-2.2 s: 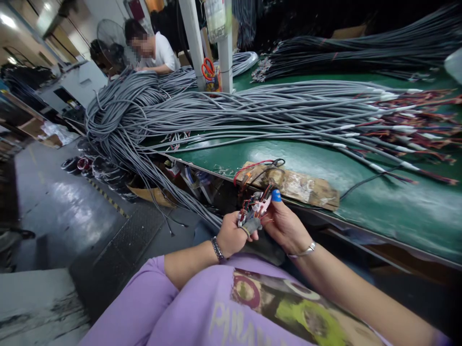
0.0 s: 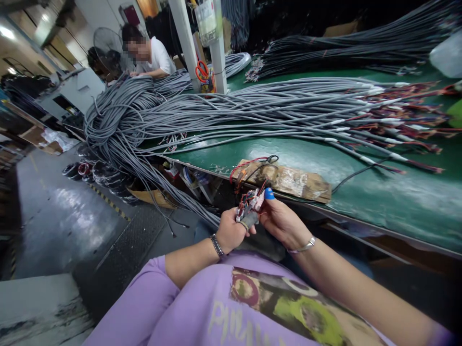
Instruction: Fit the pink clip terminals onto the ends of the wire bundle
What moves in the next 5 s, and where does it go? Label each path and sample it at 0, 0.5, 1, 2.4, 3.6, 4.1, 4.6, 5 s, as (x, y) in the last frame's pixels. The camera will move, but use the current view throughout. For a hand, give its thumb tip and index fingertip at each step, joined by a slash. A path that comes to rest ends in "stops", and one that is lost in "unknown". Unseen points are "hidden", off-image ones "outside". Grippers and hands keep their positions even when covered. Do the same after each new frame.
bundle of gray cables with colored wire ends: (239, 215) (229, 214) (237, 213) (215, 219) (220, 248) (194, 221) (215, 233) (209, 223)
left hand: (259, 214)/(254, 224) (247, 209)/(247, 219) (251, 212)/(249, 222) (232, 218)/(233, 227) (233, 238)/(229, 249) (215, 219)/(223, 226) (229, 233)/(238, 239) (221, 215)/(230, 222)
right hand: (267, 188)/(255, 201) (262, 192)/(253, 198) (265, 187)/(255, 193) (278, 224)/(280, 226) unknown

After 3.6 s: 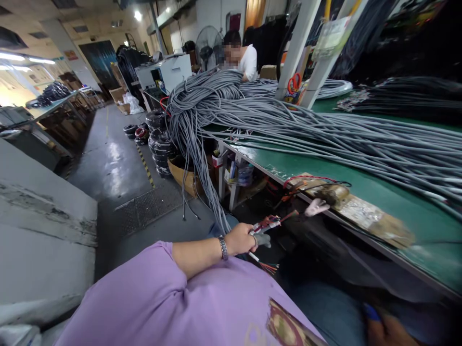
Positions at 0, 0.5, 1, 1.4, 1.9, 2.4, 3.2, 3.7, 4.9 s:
bundle of gray cables with colored wire ends: (249, 234) (236, 199) (253, 218) (250, 208) (254, 208) (243, 212) (208, 197) (273, 216) (265, 217)
left hand: (268, 231)/(258, 239) (262, 205)/(262, 217) (271, 222)/(272, 235) (267, 205)/(270, 217) (274, 206)/(279, 215) (270, 215)/(265, 220) (225, 196)/(223, 207) (309, 226)/(296, 232) (292, 226)/(277, 233)

